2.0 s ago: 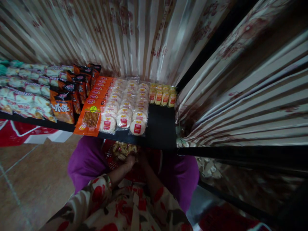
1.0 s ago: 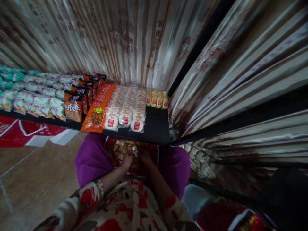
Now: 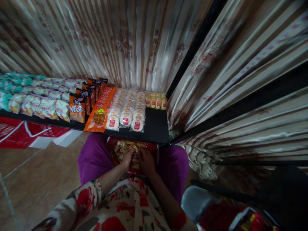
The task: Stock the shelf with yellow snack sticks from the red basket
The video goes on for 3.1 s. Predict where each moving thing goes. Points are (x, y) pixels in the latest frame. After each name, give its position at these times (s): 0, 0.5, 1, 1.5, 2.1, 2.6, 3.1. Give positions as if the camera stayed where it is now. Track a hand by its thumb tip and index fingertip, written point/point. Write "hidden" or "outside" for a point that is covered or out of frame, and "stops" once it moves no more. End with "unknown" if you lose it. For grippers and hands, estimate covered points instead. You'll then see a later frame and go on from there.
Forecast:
yellow snack stick packet: (136, 149) (137, 148) (140, 148) (145, 146) (153, 141) (156, 134) (158, 132)
left hand: (136, 149)/(136, 152) (132, 145)/(138, 150) (135, 147)/(138, 149) (140, 151)/(141, 150) (150, 149)/(149, 146) (156, 144)/(156, 142) (149, 141)/(149, 135)
right hand: (141, 155)/(137, 151) (142, 155)/(139, 150) (147, 155)/(141, 151) (151, 153)/(147, 149) (155, 146)/(153, 143) (156, 140)/(156, 135) (158, 136)/(158, 132)

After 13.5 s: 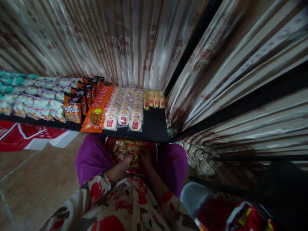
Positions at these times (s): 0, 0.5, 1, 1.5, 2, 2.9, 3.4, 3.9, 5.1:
yellow snack stick packet: (137, 152) (137, 152) (138, 153) (142, 152) (147, 144) (153, 132) (155, 125) (155, 119) (155, 103)
left hand: (134, 158)/(134, 154) (136, 159)/(135, 153) (138, 159)/(137, 152) (142, 157)/(139, 152) (145, 152)/(143, 146) (152, 138)/(151, 134) (154, 130)/(155, 128) (154, 123)/(155, 121) (154, 110)/(155, 109)
right hand: (140, 153)/(139, 149) (141, 152)/(140, 149) (143, 153)/(142, 149) (145, 153)/(146, 148) (150, 148)/(150, 144) (155, 135)/(156, 130) (156, 128)/(158, 124) (156, 123)/(157, 121) (156, 111)/(157, 107)

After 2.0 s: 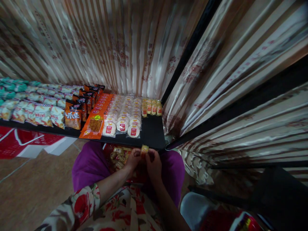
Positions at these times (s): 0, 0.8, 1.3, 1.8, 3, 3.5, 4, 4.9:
yellow snack stick packet: (144, 151) (151, 139) (152, 131) (153, 126) (152, 111) (151, 110) (151, 111) (150, 112)
left hand: (143, 159)/(141, 152) (149, 144)/(148, 141) (151, 137)/(152, 135) (152, 130)/(152, 128) (152, 117)/(152, 116) (152, 115)/(156, 114) unknown
right hand: (148, 154)/(148, 151) (153, 141)/(154, 137) (154, 135)/(155, 131) (154, 130)/(154, 128) (153, 118)/(154, 115) (153, 118)/(154, 114) unknown

